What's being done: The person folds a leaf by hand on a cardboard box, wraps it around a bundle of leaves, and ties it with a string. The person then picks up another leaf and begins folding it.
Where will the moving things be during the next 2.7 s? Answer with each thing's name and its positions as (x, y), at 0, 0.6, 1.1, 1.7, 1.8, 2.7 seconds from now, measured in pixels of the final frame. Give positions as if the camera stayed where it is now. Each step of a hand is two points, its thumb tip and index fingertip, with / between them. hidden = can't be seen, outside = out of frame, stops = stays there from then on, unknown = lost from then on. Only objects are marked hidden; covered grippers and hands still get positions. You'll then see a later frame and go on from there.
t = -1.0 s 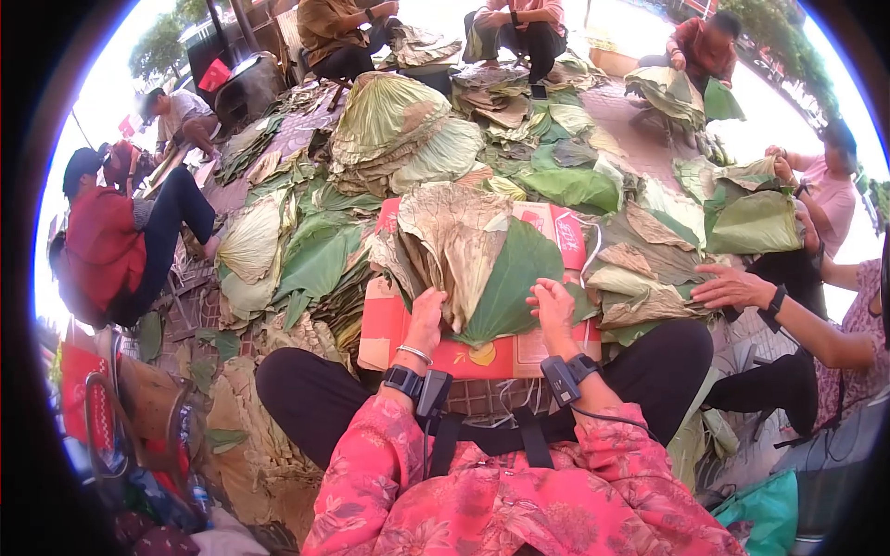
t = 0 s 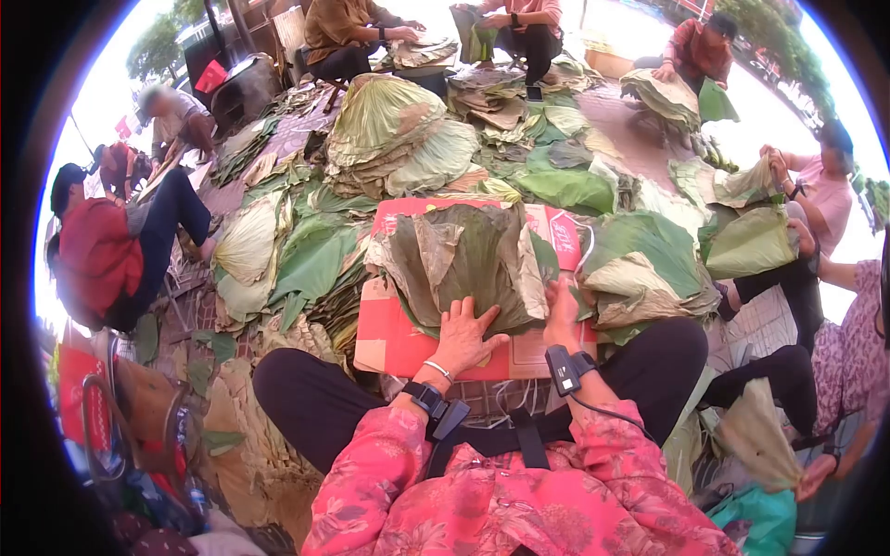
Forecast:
gray-green dried lotus leaf: (466, 261) (490, 267) (485, 266) stops
left hand: (505, 338)/(496, 308) (498, 328)/(492, 308) (479, 307)/(471, 289) (386, 294)/(344, 292) (390, 290)/(344, 279) (474, 323)/(466, 300)
right hand: (567, 276)/(553, 274) (510, 298)/(510, 272) (498, 287)/(504, 255) (470, 311)/(476, 283) (468, 311)/(473, 282) (549, 315)/(552, 316)

